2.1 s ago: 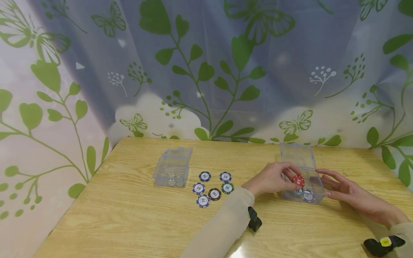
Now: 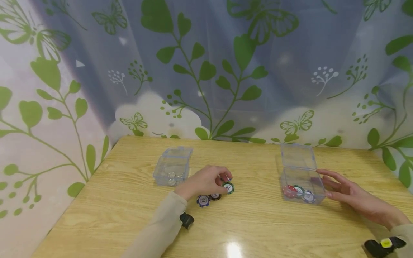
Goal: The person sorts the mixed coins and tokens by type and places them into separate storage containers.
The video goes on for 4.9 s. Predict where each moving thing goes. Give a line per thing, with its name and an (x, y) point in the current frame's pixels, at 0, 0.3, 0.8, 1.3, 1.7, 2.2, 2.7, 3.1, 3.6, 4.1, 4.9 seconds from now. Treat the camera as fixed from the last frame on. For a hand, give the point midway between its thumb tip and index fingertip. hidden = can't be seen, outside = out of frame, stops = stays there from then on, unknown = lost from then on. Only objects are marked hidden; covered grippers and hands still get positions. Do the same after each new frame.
green poker chip: (228, 188) (229, 188) (235, 189) (235, 190) (237, 190) (239, 190) (242, 188) (251, 184) (266, 181) (275, 179) (287, 175)
left hand: (230, 183) (229, 185) (235, 186) (234, 188) (237, 188) (239, 188) (243, 187) (251, 184) (265, 180) (274, 178) (285, 175)

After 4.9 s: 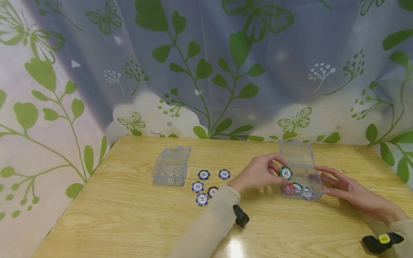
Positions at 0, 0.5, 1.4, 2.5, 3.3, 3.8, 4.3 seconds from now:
green poker chip: (286, 173) (293, 174) (304, 183) (289, 180) stops
left hand: (283, 172) (289, 172) (295, 176) (271, 168) (240, 162) (227, 160) (216, 162)

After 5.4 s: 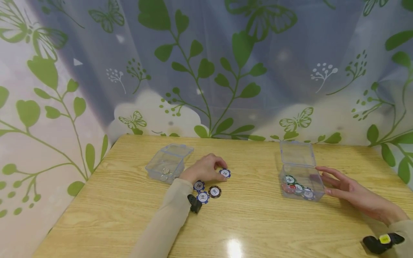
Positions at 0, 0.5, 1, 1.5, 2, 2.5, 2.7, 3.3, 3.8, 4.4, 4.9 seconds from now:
blue poker chip: (225, 173) (226, 172) (228, 173) (231, 171) (238, 167) (251, 169) (257, 170) (267, 172) (273, 172) (287, 170) (294, 172)
left hand: (226, 172) (228, 172) (230, 172) (233, 170) (239, 166) (251, 167) (257, 169) (266, 171) (273, 171) (285, 170) (292, 171)

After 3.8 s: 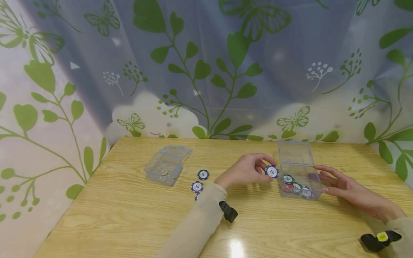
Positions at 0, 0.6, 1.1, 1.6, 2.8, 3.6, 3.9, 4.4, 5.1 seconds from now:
blue poker chip: (271, 172) (284, 170) (292, 171) (295, 174) (298, 180) stops
left hand: (271, 171) (283, 169) (290, 170) (294, 172) (294, 172) (292, 170) (288, 167) (270, 165) (243, 169)

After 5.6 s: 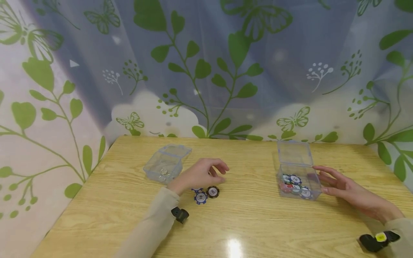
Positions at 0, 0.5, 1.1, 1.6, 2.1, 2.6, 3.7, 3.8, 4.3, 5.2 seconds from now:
dark brown poker chip: (213, 192) (213, 192) (213, 192) (213, 192) (213, 192) (215, 191) (217, 191) (218, 190) (226, 181) (246, 178)
left hand: (226, 174) (218, 179) (214, 190) (214, 190) (214, 190) (216, 189) (218, 190) (219, 188) (227, 181) (245, 177)

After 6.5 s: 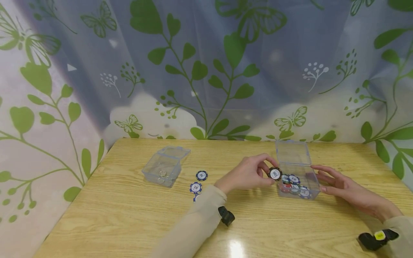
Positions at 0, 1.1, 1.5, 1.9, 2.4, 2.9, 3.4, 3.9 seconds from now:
dark brown poker chip: (275, 173) (291, 174) (295, 175) (297, 177) (304, 187) stops
left hand: (273, 173) (289, 174) (292, 174) (294, 176) (292, 177) (287, 175) (273, 174) (261, 175)

